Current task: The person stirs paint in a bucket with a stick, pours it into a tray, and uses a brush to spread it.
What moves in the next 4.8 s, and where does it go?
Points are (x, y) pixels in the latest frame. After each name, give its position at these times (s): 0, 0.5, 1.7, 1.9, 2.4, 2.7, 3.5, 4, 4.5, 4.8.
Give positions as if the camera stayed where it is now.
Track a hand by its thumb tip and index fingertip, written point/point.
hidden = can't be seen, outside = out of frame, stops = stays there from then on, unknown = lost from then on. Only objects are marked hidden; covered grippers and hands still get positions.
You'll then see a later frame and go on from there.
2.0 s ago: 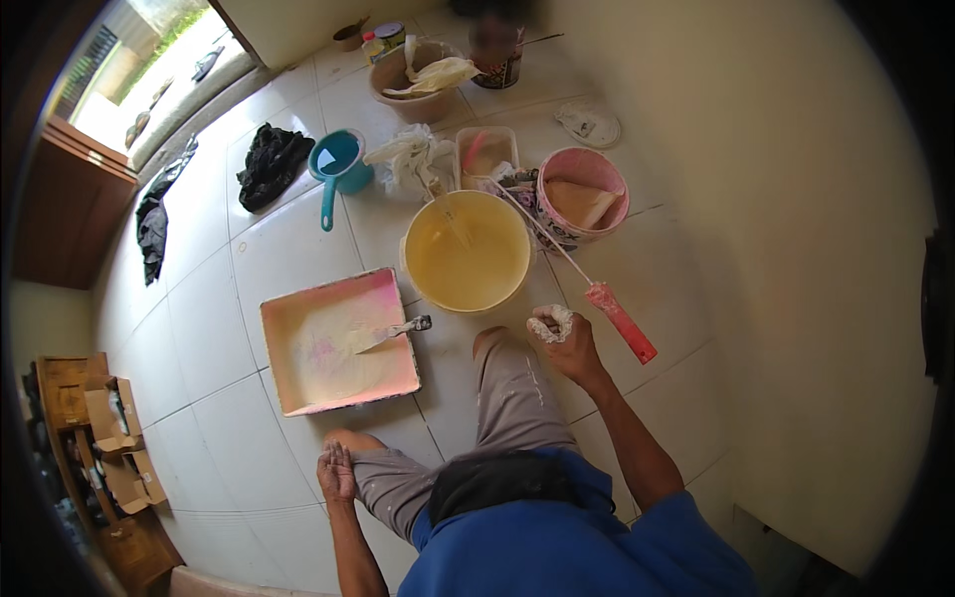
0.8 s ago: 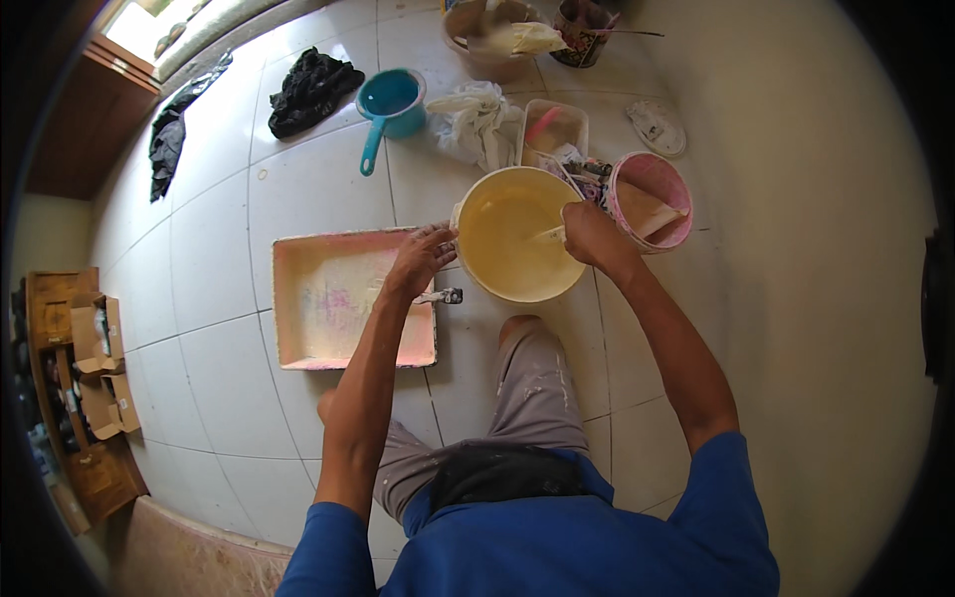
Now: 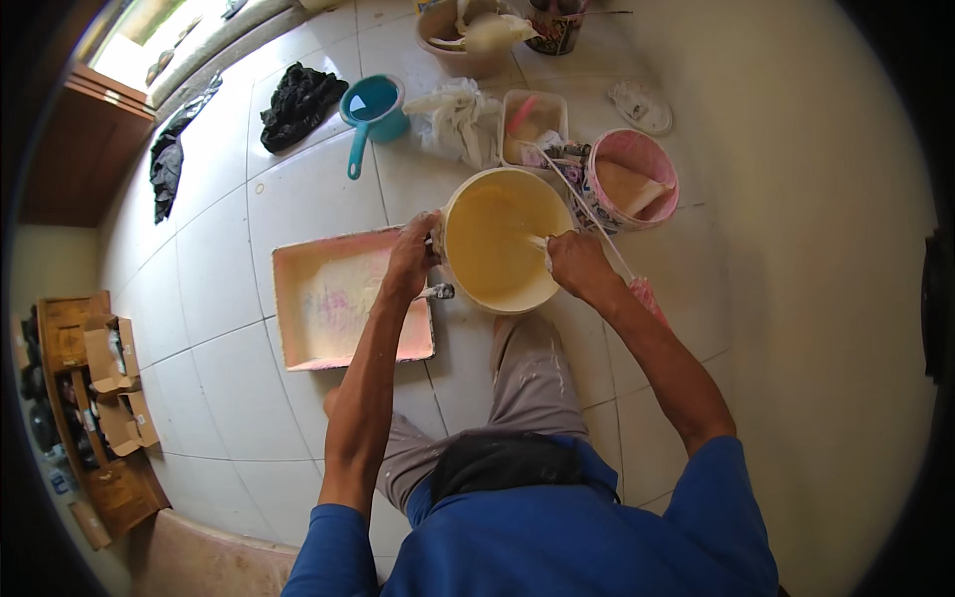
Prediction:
bucket of yellow paint: (507, 240) (517, 249) (527, 249) (522, 248) (528, 251) stops
paint-coated stirring stick: (534, 242) (535, 250) (571, 246) (572, 271) (588, 259) (577, 271) (593, 268) (564, 285) (562, 290) (581, 255)
crumpled white rag: (548, 254) (548, 258) (582, 253) (581, 283) (598, 272) (586, 276) (602, 279) (580, 293) (574, 295) (588, 261)
left hand: (433, 214)/(444, 219) (458, 213)/(466, 218) (491, 211)/(495, 223) (484, 208)/(490, 219) (493, 209)/(501, 218) (513, 204)/(519, 219) (503, 207)/(506, 220) (465, 218)/(473, 230) (490, 214)/(493, 225) (516, 213)/(518, 222)
right hand: (552, 252)/(558, 253) (548, 268)/(553, 262) (573, 266)/(584, 259) (581, 290)/(592, 283) (594, 275)/(604, 272) (580, 285)/(586, 277) (595, 284)/(607, 279) (566, 299)/(581, 293) (572, 300)/(582, 292) (579, 268)/(589, 261)

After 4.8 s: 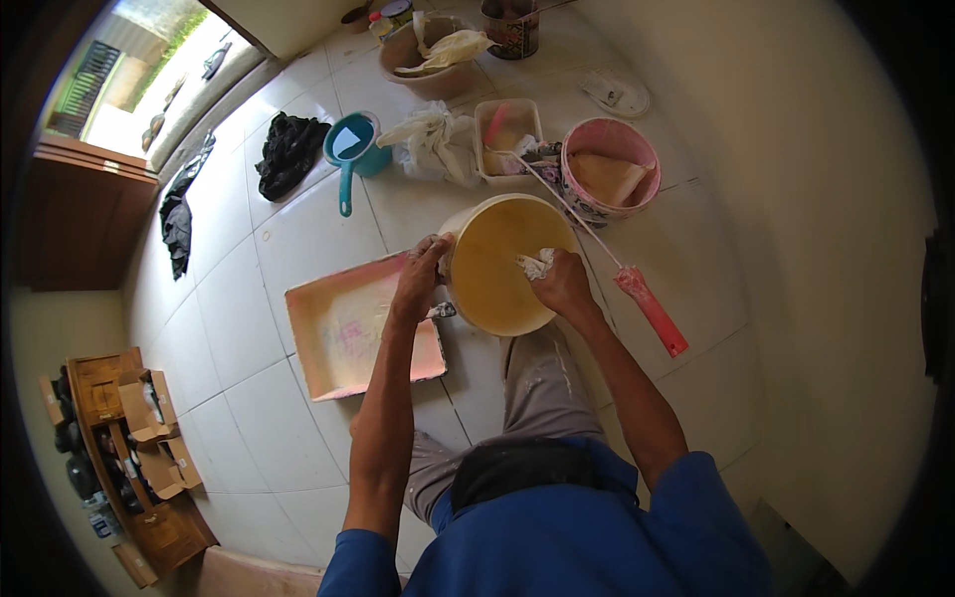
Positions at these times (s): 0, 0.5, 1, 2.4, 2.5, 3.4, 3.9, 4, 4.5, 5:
bucket of yellow paint: (510, 264) (545, 259) (533, 265) (499, 263) (501, 264) (509, 269) (515, 264) stops
paint-coated stirring stick: (527, 263) (532, 264) (567, 274) (513, 276) (529, 272) (521, 280) (538, 274) (540, 268) (515, 298) (545, 263)
crumpled white rag: (539, 266) (540, 278) (575, 280) (530, 280) (542, 278) (535, 281) (549, 277) (549, 272) (527, 306) (552, 277)
left hand: (447, 237)/(455, 244) (489, 229)/(493, 239) (476, 234)/(482, 241) (435, 237)/(447, 242) (437, 238)/(449, 243) (452, 238)/(460, 245) (454, 232)/(464, 238) (453, 234)/(462, 241) (449, 232)/(460, 237) (445, 236)/(456, 239)
right hand: (530, 275)/(542, 266) (538, 284)/(546, 273) (578, 288)/(580, 284) (529, 290)/(537, 281) (539, 290)/(548, 282) (527, 290)/(538, 279) (542, 289)/(555, 282) (543, 283)/(556, 277) (529, 315)/(534, 307) (558, 279)/(560, 276)

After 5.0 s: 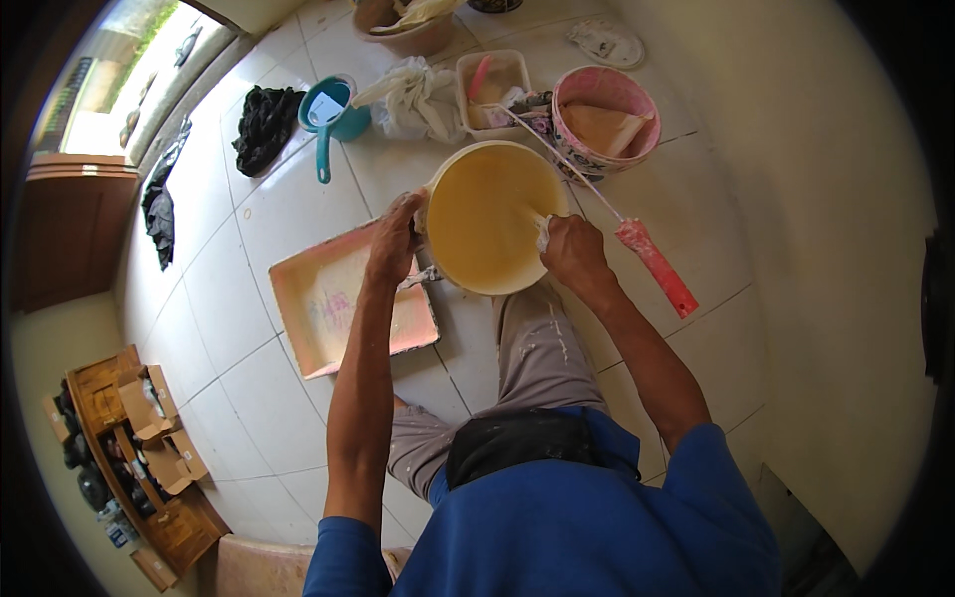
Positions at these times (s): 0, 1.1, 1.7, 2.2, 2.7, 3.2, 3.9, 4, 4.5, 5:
bucket of yellow paint: (495, 218) (532, 225) (513, 212) (501, 219) (496, 220) (492, 215) (467, 221) (461, 225) (422, 266) (434, 288)
paint-coated stirring stick: (536, 219) (545, 215) (514, 241) (528, 266) (534, 244) (482, 223) (504, 218) (499, 227) (484, 263) (452, 310)
crumpled white rag: (545, 234) (561, 225) (531, 243) (540, 269) (551, 246) (493, 234) (512, 226) (506, 234) (504, 277) (462, 322)
left hand: (416, 193)/(430, 196) (462, 185)/(471, 193) (432, 180)/(446, 186) (424, 184)/(436, 194) (420, 189)/(432, 194) (413, 187)/(426, 194) (387, 200)/(402, 201) (381, 205)/(397, 207) (346, 233)/(368, 237) (355, 251)/(376, 256)
right hand: (552, 237)/(554, 234) (552, 237)/(562, 230) (520, 254)/(529, 241) (536, 277)/(547, 269) (539, 254)/(558, 244) (490, 246)/(500, 235) (516, 234)/(524, 224) (510, 245)/(518, 234) (496, 294)/(517, 277) (453, 336)/(467, 322)

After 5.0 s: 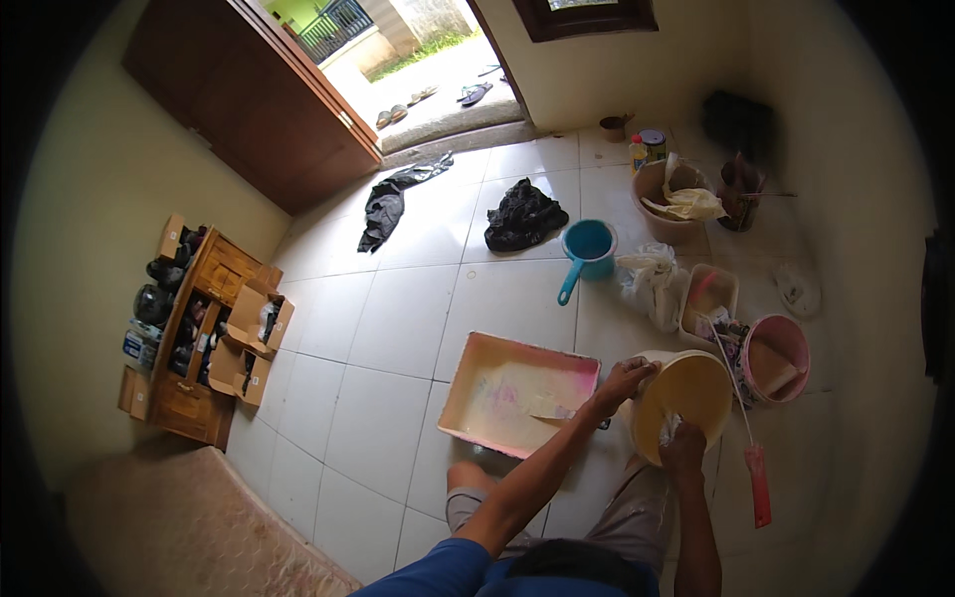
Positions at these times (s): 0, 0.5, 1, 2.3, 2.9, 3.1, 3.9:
bucket of yellow paint: (679, 404) (683, 391) (677, 404) (696, 388) stops
paint-coated stirring stick: (668, 422) (696, 413) (702, 426) (691, 408) (709, 408) (700, 428) (688, 416)
crumpled white rag: (670, 431) (703, 422) (705, 432) (698, 414) (715, 413) (704, 433) (695, 417)
left hand: (655, 366)/(656, 373) (658, 351)/(659, 355) (657, 361)/(657, 369) (672, 348)/(672, 354) (684, 354)/(683, 362) (689, 355)/(687, 362) (680, 354)/(680, 361)
right hand: (661, 437)/(671, 433) (700, 426)/(707, 423) (700, 435)/(709, 434) (699, 422)/(705, 420) (709, 422)/(717, 417) (701, 439)/(708, 434) (693, 423)/(700, 417)

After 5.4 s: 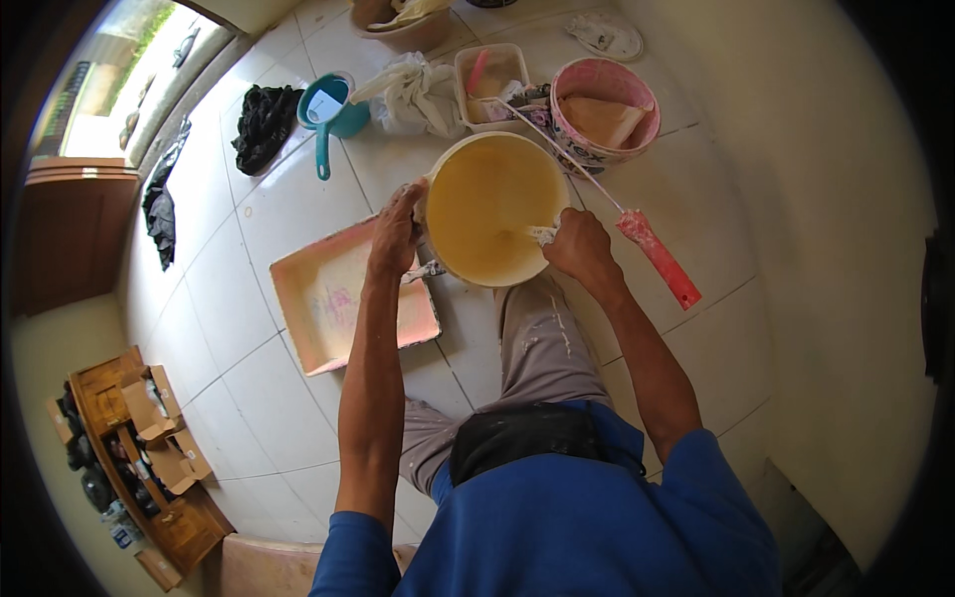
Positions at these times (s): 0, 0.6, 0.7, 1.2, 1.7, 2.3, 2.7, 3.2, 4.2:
bucket of yellow paint: (495, 209) (485, 205) (476, 200) (463, 203) (472, 210) stops
paint-coated stirring stick: (537, 233) (472, 242) (478, 238) (457, 207) (473, 221) (558, 195) (627, 191) (637, 178) (500, 265)
crumpled white rag: (549, 234) (487, 243) (497, 239) (473, 213) (530, 257) (598, 239) (634, 208) (645, 194) (556, 284)
paintbrush with pale handle: (624, 127) (624, 127) (624, 127) (624, 127) (624, 127) (624, 127) (624, 127) (630, 98) (619, 136)
left hand: (418, 182)/(431, 184) (386, 185)/(404, 183) (377, 183)/(396, 180) (368, 191)/(388, 184) (351, 217)/(375, 207) (408, 159)/(394, 160) (674, 103)/(663, 95) (677, 89)/(664, 91) (375, 308)/(389, 300)
right hand: (550, 244)/(561, 232) (491, 253)/(501, 239) (500, 245)/(510, 231) (482, 212)/(490, 212) (522, 276)/(528, 257) (586, 238)/(594, 237) (631, 209)/(636, 206) (646, 198)/(648, 194) (539, 292)/(543, 284)

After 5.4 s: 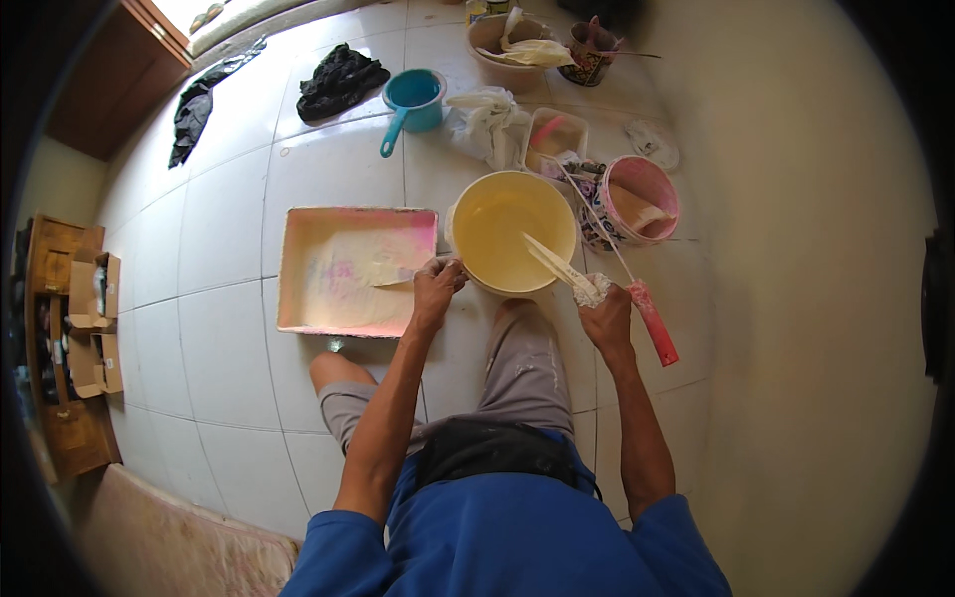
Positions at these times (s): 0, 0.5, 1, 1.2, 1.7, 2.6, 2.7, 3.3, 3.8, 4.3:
bucket of yellow paint: (513, 231) (513, 231) (524, 233) (513, 234) (523, 235) (518, 230) (520, 229) (439, 235) (372, 250) (355, 257)
paint-coated stirring stick: (557, 264) (550, 259) (558, 257) (548, 242) (536, 231) (519, 220) (518, 220) (337, 263) (260, 294) (233, 310)
crumpled white rag: (592, 291) (594, 287) (610, 280) (599, 257) (581, 238) (579, 202) (582, 200) (371, 202) (252, 233) (214, 259)
left hand: (456, 259)/(462, 264) (455, 257)/(461, 262) (446, 232)/(452, 233) (440, 229)/(448, 231) (433, 251)/(446, 252) (424, 231)/(439, 229) (418, 231)/(434, 230) (275, 307)/(291, 297) (220, 349)/(224, 348) (220, 357)/(222, 358)
right hand: (583, 299)/(586, 286) (580, 289)/(583, 281) (585, 267)/(585, 268) (580, 242)/(580, 250) (569, 225)/(567, 227) (566, 193)/(570, 188) (563, 189)/(567, 184) (352, 196)/(360, 204) (234, 243)/(260, 230) (204, 267)/(224, 263)

